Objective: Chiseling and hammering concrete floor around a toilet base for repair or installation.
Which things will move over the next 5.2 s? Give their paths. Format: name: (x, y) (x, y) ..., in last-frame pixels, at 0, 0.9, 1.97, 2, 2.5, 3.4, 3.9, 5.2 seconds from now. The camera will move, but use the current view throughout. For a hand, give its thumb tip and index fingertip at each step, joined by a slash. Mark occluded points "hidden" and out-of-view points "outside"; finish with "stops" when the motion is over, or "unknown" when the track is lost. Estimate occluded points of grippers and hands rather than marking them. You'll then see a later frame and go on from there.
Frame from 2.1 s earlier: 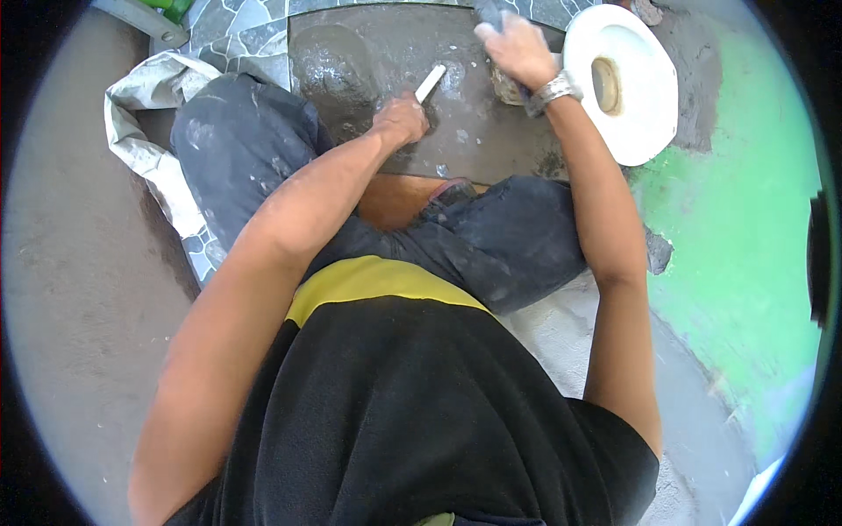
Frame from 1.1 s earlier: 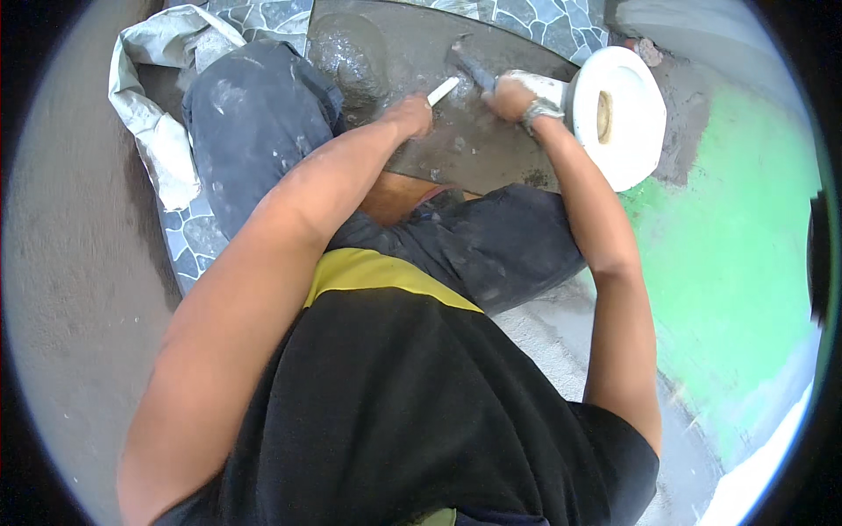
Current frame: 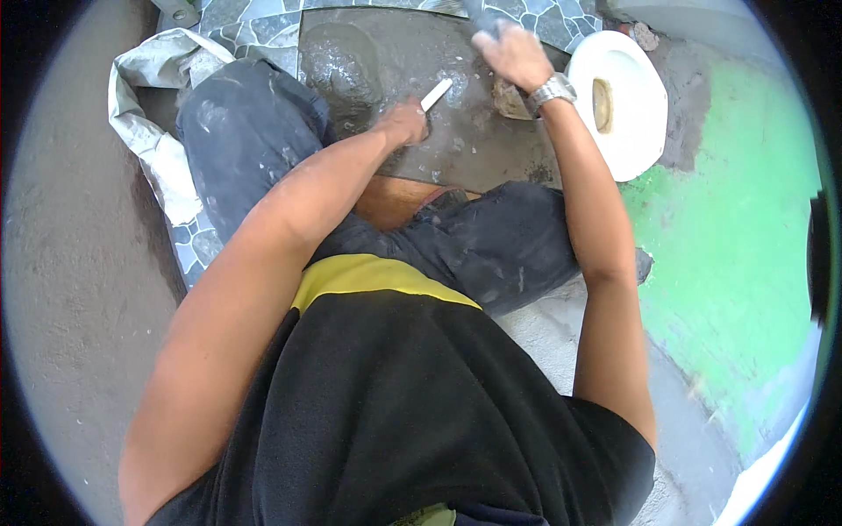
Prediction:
claw hammer with gray handle: (484, 20) (498, 4) (490, 16) (496, 18) (476, 31) (486, 12) (485, 49) (494, 13)
left hand: (419, 121)/(415, 107) (414, 118)/(412, 104) (426, 127)/(417, 126) (428, 122)/(420, 121) (419, 109)/(418, 109) (425, 113)/(425, 106) (430, 109)/(424, 106) (427, 111)/(421, 115)
right hand: (479, 38)/(497, 37) (488, 15)/(507, 20) (481, 30)/(497, 38) (487, 28)/(502, 35) (480, 38)/(500, 43) (479, 31)/(501, 36) (487, 49)/(508, 56) (482, 32)/(505, 37)

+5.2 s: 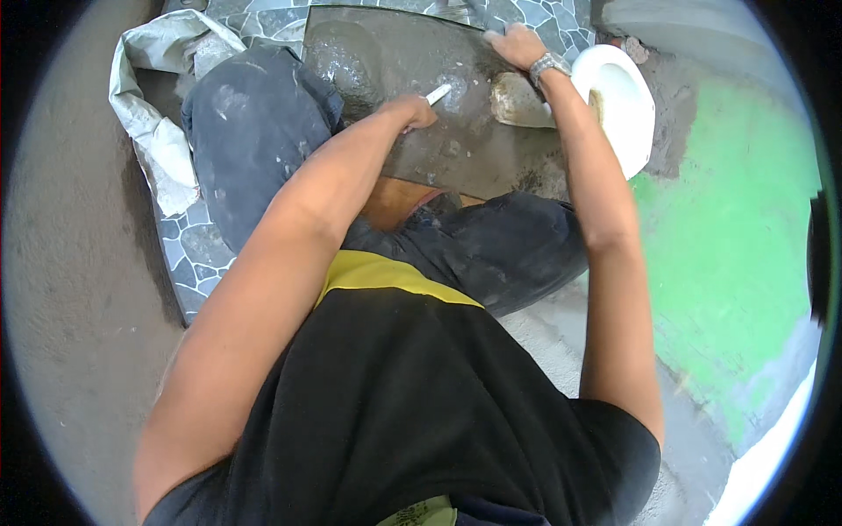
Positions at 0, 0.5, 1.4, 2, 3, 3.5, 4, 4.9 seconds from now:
claw hammer with gray handle: (492, 22) (470, 73) (508, 39) (519, 52) (494, 4) (482, 11) (471, 75) (516, 58)
white rod-shaped chisel: (433, 97) (428, 99) (425, 121) (419, 92) (429, 95) (427, 96) (431, 104) (436, 111)
left hand: (420, 115)/(414, 118) (421, 113)/(413, 117) (433, 143)/(417, 137) (418, 104)/(402, 98) (419, 110)/(410, 118) (423, 112)/(417, 114) (422, 123)/(417, 116) (430, 128)/(417, 125)
right hand: (480, 40)/(500, 46) (475, 65)/(493, 67) (502, 55)/(513, 61) (516, 63)/(521, 71) (484, 23)/(499, 28) (476, 24)/(497, 28) (479, 69)/(495, 69) (512, 67)/(519, 73)

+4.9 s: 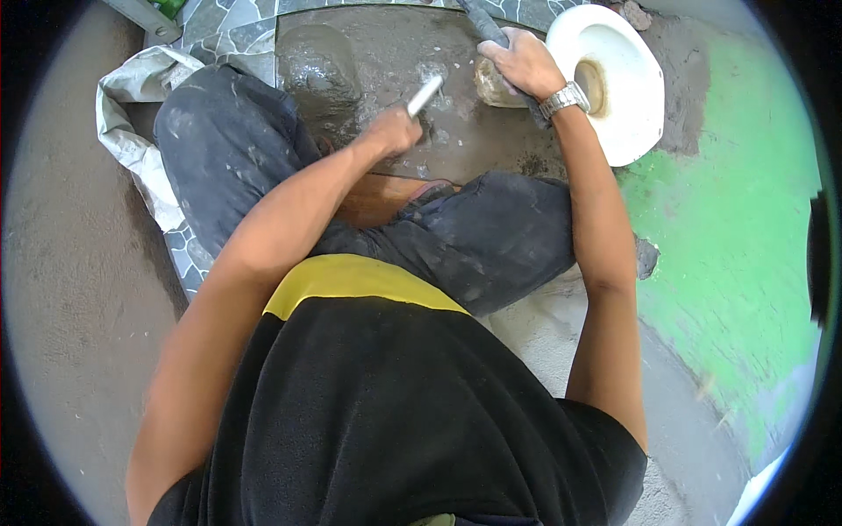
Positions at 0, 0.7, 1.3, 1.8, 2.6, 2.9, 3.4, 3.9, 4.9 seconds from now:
claw hammer with gray handle: (489, 32) (472, 45) (435, 66) (424, 62) outside (445, 65) (420, 42) (416, 9) (437, 11)
left hand: (414, 118)/(403, 116) (417, 117)/(407, 125) (422, 128)/(407, 125) (422, 119)/(413, 122) (426, 129)/(407, 126) (439, 141)/(417, 128) (432, 130)/(408, 127) (425, 128)/(413, 122) (425, 125)/(415, 126)
right hand: (483, 41)/(497, 48) (473, 57)/(489, 57) (441, 73)/(459, 65) (431, 48)/(452, 40) (418, 11)/(444, 8) (455, 74)/(474, 66) (431, 45)/(449, 38) (419, 21)/(444, 16) (430, 31)/(451, 27)

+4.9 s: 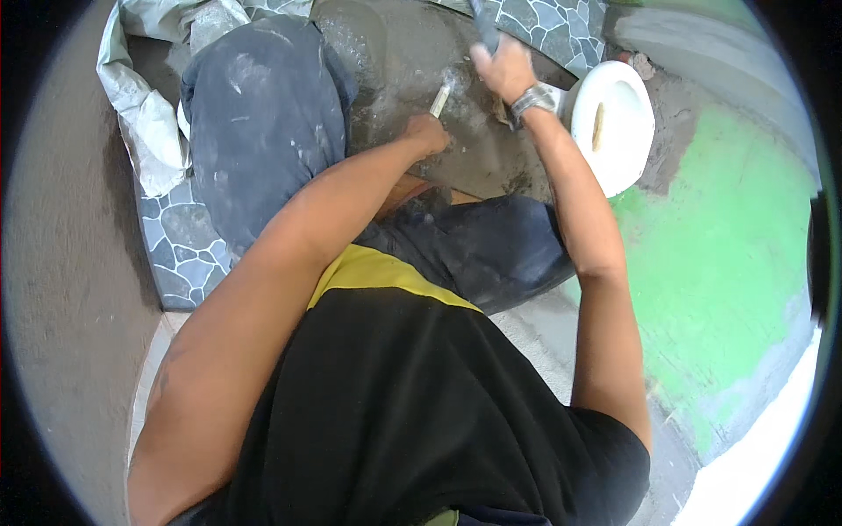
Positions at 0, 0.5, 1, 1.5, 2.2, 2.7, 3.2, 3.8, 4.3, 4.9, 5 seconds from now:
claw hammer with gray handle: (487, 29) (469, 83) (498, 43) (470, 88) (481, 48) (470, 59) (472, 46) (463, 75) (474, 58) (498, 12) (492, 48)
white rod-shaped chisel: (438, 104) (437, 107) (432, 117) (441, 118) (436, 123) (443, 120) (423, 110) (435, 106) (443, 110) (437, 114) (446, 114)
left hand: (438, 129)/(424, 127) (439, 136)/(427, 133) (439, 131)/(424, 136) (444, 137)/(427, 134) (444, 151)/(424, 140) (437, 150)/(423, 136) (433, 135)/(417, 131) (438, 133)/(421, 128) (445, 135)/(430, 128) (445, 141)/(425, 131) (450, 141)/(430, 134)
right hand: (477, 47)/(492, 46) (480, 87)/(492, 85) (494, 53)/(506, 55) (482, 96)/(495, 88) (481, 70)/(494, 64) (477, 84)/(489, 79) (483, 71)/(494, 68) (481, 84)/(493, 78) (486, 68)/(499, 62) (486, 32)/(501, 33) (487, 55)/(501, 55)

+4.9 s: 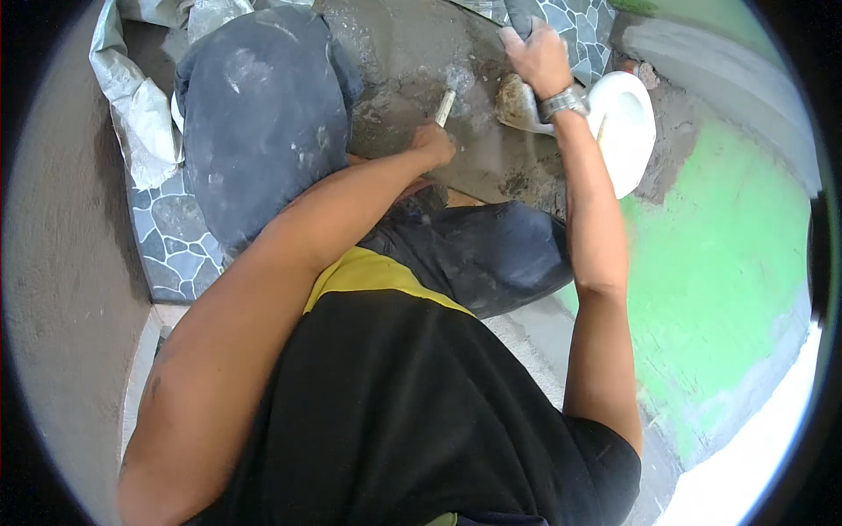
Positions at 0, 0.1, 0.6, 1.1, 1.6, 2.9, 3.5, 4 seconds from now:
claw hammer with gray handle: (520, 16) (508, 51) (547, 34) (543, 66) (483, 79) (487, 44) (517, 37) (488, 77)
left hand: (450, 140)/(430, 128) (456, 141)/(435, 131) (449, 157)/(433, 147) (457, 137)/(440, 139) (448, 119)/(436, 119) (446, 121)/(435, 121) (444, 126)/(434, 135) (444, 128)/(433, 131)
right hand: (505, 35)/(519, 37) (503, 58)/(517, 60) (527, 40)/(539, 43) (531, 76)/(538, 75) (498, 82)/(513, 76) (502, 58)/(515, 51) (508, 47)/(519, 48) (504, 76)/(516, 73)

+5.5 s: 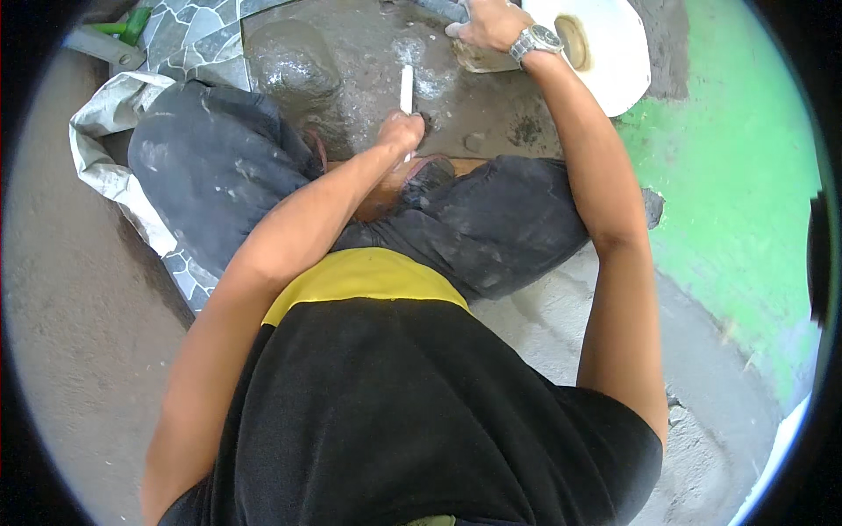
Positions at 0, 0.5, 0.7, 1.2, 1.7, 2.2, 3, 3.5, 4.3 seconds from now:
claw hammer with gray handle: (449, 9) (427, 76) (412, 28) (417, 2) (425, 20) (423, 34) outside (427, 24) (429, 38)
left hand: (417, 114)/(410, 125) (431, 135)/(411, 130) (433, 140)/(413, 134) (430, 131)/(407, 121) (432, 133)/(413, 129) (433, 132)/(410, 123) (427, 131)/(410, 125) stops
right hand: (463, 28)/(472, 20) (449, 73)/(453, 59) (430, 48)/(433, 35) (421, 37)/(428, 27) (434, 41)/(438, 33) (436, 44)/(442, 34) (426, 27)/(431, 16) (440, 46)/(445, 35) (450, 56)/(459, 50)

